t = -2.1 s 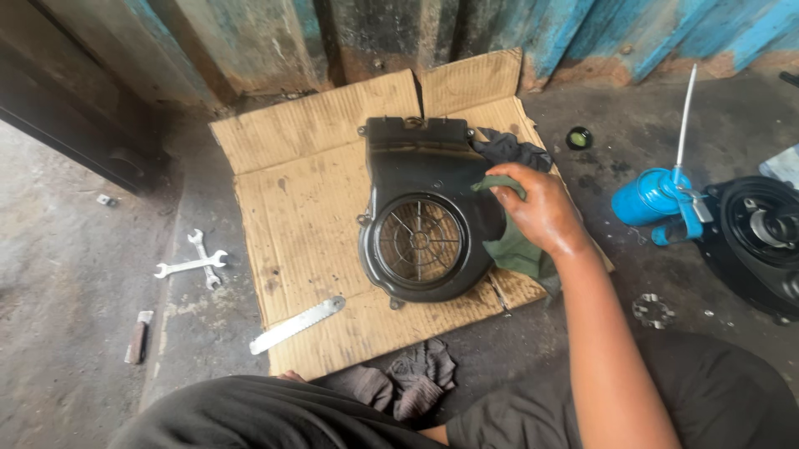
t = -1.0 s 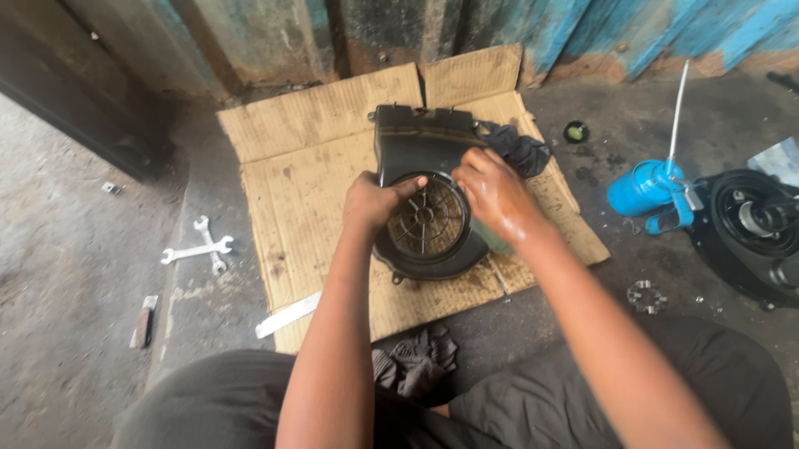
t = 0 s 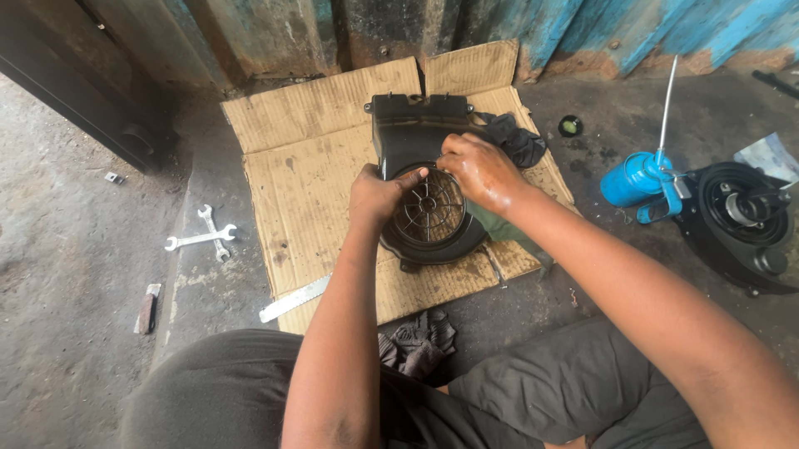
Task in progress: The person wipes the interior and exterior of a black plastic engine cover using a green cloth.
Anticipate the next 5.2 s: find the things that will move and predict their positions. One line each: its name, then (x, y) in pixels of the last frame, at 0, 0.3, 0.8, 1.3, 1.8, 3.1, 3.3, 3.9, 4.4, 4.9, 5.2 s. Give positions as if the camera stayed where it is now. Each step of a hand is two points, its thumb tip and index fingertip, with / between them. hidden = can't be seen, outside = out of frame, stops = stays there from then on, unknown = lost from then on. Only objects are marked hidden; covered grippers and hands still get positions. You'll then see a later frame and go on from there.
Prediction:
black plastic engine cover with round grille: (426, 175) (428, 174) (421, 183) (413, 193) (424, 194) (409, 187) (412, 195) (417, 214) (414, 198) (422, 231) (446, 281)
green cloth: (502, 224) (483, 237) (540, 241) (541, 237) (543, 241) (494, 240) (543, 235) (502, 238) (505, 223) (543, 235) (553, 233)
left hand: (426, 173)/(386, 181) (424, 173)/(383, 184) (430, 181)/(380, 197) (426, 187)/(381, 224) (425, 186)/(380, 226) (325, 170)/(302, 206) (324, 177)/(305, 212) (323, 189)/(301, 233) (320, 187)/(299, 231) (319, 210)/(319, 250) (322, 223)/(342, 257)
right hand: (455, 171)/(440, 165) (474, 193)/(461, 180) (482, 223)/(479, 216) (482, 232)/(485, 227) (483, 243)/(485, 239) (491, 199)/(489, 193) (491, 209)/(490, 201) (496, 224)/(496, 216) (528, 199)/(529, 192) (491, 215)/(494, 210) (505, 218)/(509, 215)

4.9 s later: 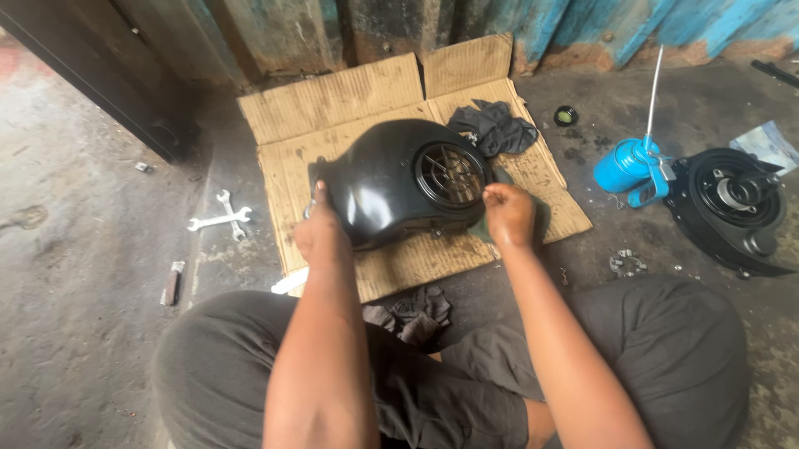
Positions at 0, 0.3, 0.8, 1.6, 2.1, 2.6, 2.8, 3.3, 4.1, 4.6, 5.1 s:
black plastic engine cover with round grille: (399, 182) (402, 208) (398, 217) (414, 213) (399, 157) (399, 157) (399, 157) (399, 157) (399, 157) (399, 157) (397, 117)
green cloth: (532, 212) (541, 210) (509, 170) (508, 180) (528, 171) (498, 187) (496, 186) (476, 197) (451, 259) (662, 133) (482, 161)
left hand: (321, 182)/(322, 223) (320, 186)/(340, 223) (369, 225)/(367, 251) (385, 212)/(369, 233) (388, 141)/(375, 141) (487, 177)/(478, 157) (482, 165)/(469, 159) (475, 113)/(471, 107) (587, 324)/(605, 314) (433, 124)/(409, 102) (446, 203)/(416, 131)
right hand: (483, 193)/(487, 189) (496, 196)/(500, 193) (458, 170)/(458, 170) (509, 146)/(509, 143) (552, 150)/(549, 144) (502, 163)/(500, 157) (495, 170)/(493, 161) (532, 173)/(498, 171) (478, 229)/(475, 209) (492, 140)/(490, 117) (454, 123)/(448, 107)

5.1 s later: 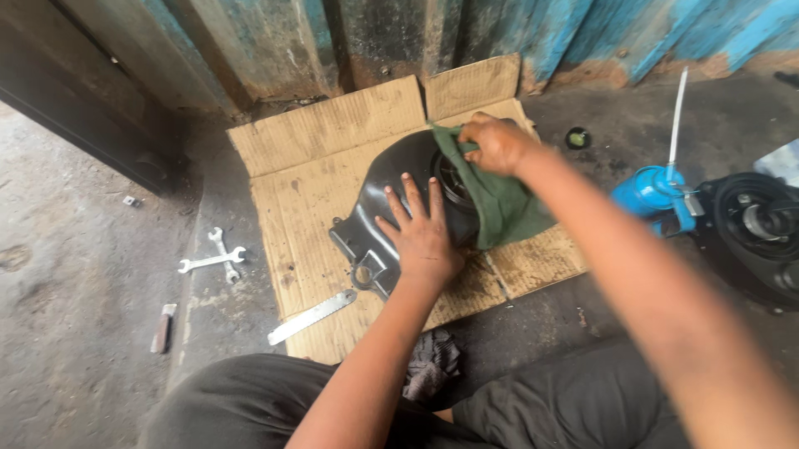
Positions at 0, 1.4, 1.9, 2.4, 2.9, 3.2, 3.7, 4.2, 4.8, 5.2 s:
black plastic engine cover with round grille: (417, 200) (428, 224) (433, 220) (427, 217) (427, 216) (426, 212) stops
green cloth: (499, 200) (506, 236) (498, 237) stops
left hand: (463, 255)/(430, 178) (437, 268)/(429, 176) (432, 267)/(427, 175) (435, 268)/(427, 177) (431, 268)/(427, 177) stops
right hand: (469, 159)/(462, 142) (504, 186)/(501, 179) (505, 192)/(504, 183) (500, 185)/(498, 182) (509, 197)/(502, 187) (500, 191)/(499, 181) (502, 188)/(506, 184) (494, 180)/(490, 174) (493, 192)/(497, 180) (491, 187)/(496, 180)

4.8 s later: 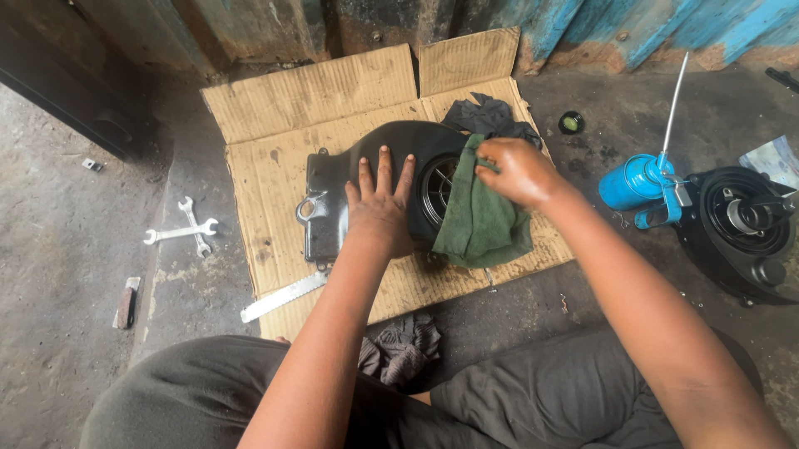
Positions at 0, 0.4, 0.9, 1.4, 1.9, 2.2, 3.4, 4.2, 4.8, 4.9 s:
green cloth: (482, 218) (480, 216) (483, 216) (483, 215) (488, 209) (526, 185) (488, 202) (463, 227) (484, 222) (483, 213)
left hand: (410, 245)/(408, 153) (411, 244)/(411, 152) (413, 245)/(412, 152) (414, 245)/(412, 153) (418, 245)/(408, 153) (425, 247)/(409, 151) (549, 237)/(608, 196) (468, 155)/(486, 152) (485, 158)/(490, 151) (482, 159)/(489, 152)
right hand: (477, 173)/(482, 160) (475, 168)/(481, 160) (477, 164)/(473, 152) (474, 168)/(474, 153) (507, 159)/(506, 141) (572, 153)/(563, 137) (509, 189)/(496, 155) (505, 167)/(481, 168) (508, 169)/(509, 164) (498, 187)/(501, 181)

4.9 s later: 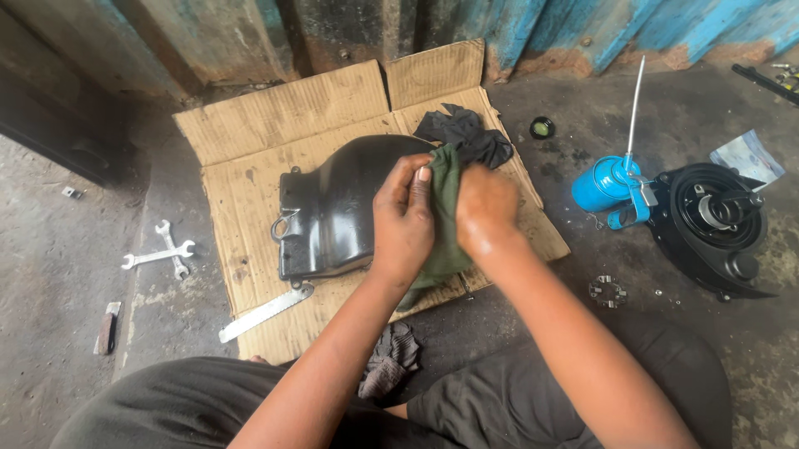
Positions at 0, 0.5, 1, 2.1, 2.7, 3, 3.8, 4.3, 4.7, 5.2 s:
green cloth: (443, 218) (455, 192) (469, 192) (386, 184) (462, 170) (473, 199) (546, 172) (475, 185) (485, 200) (484, 195)
left hand: (430, 167)/(437, 160) (489, 217)/(497, 209) (501, 225)/(509, 222) (330, 141)/(348, 140) (514, 235)/(525, 205) (553, 275)/(559, 244) (387, 177)/(363, 154) (419, 204)/(366, 150) (337, 173)/(300, 152) (340, 173)/(313, 157)
right hand: (461, 191)/(463, 185) (440, 195)/(424, 182) (438, 191)/(433, 178) (456, 197)/(453, 185) (434, 222)/(429, 184) (454, 202)/(447, 163) (452, 175)/(450, 157) (455, 177)/(454, 170) (456, 182)/(453, 175) (455, 183)/(451, 176)

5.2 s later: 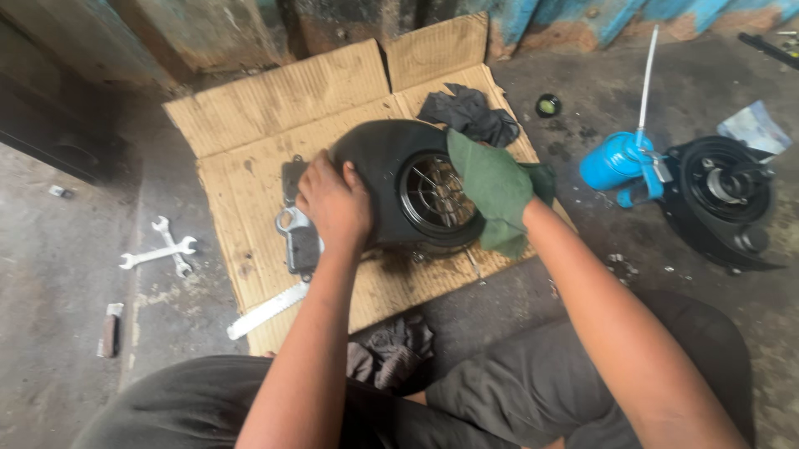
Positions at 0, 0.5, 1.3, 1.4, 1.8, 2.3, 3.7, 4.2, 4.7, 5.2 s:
black plastic engine cover with round grille: (387, 191) (384, 197) (381, 201) (378, 198) (375, 198) (376, 204) (375, 197) (374, 202) (379, 202) (384, 202)
green cloth: (494, 190) (504, 199) (484, 232) (477, 230) (438, 216) (419, 204) (421, 221) (404, 217) (402, 216) (414, 222)
left hand: (351, 169)/(323, 153) (349, 171)/(322, 155) (351, 173)/(328, 158) (350, 173)/(327, 158) (351, 173)/(328, 159) (353, 174)/(331, 159) (352, 176)/(330, 160) (351, 176)/(328, 160) (352, 177)/(330, 160) (360, 178)/(339, 161)
right hand: (466, 178)/(461, 171) (472, 184)/(465, 178) (453, 219)/(455, 222) (445, 223)/(446, 222) (414, 199)/(419, 186) (407, 186)/(415, 162) (408, 216)/(406, 194) (398, 199)/(404, 171) (396, 190)/(392, 162) (426, 187)/(423, 162)

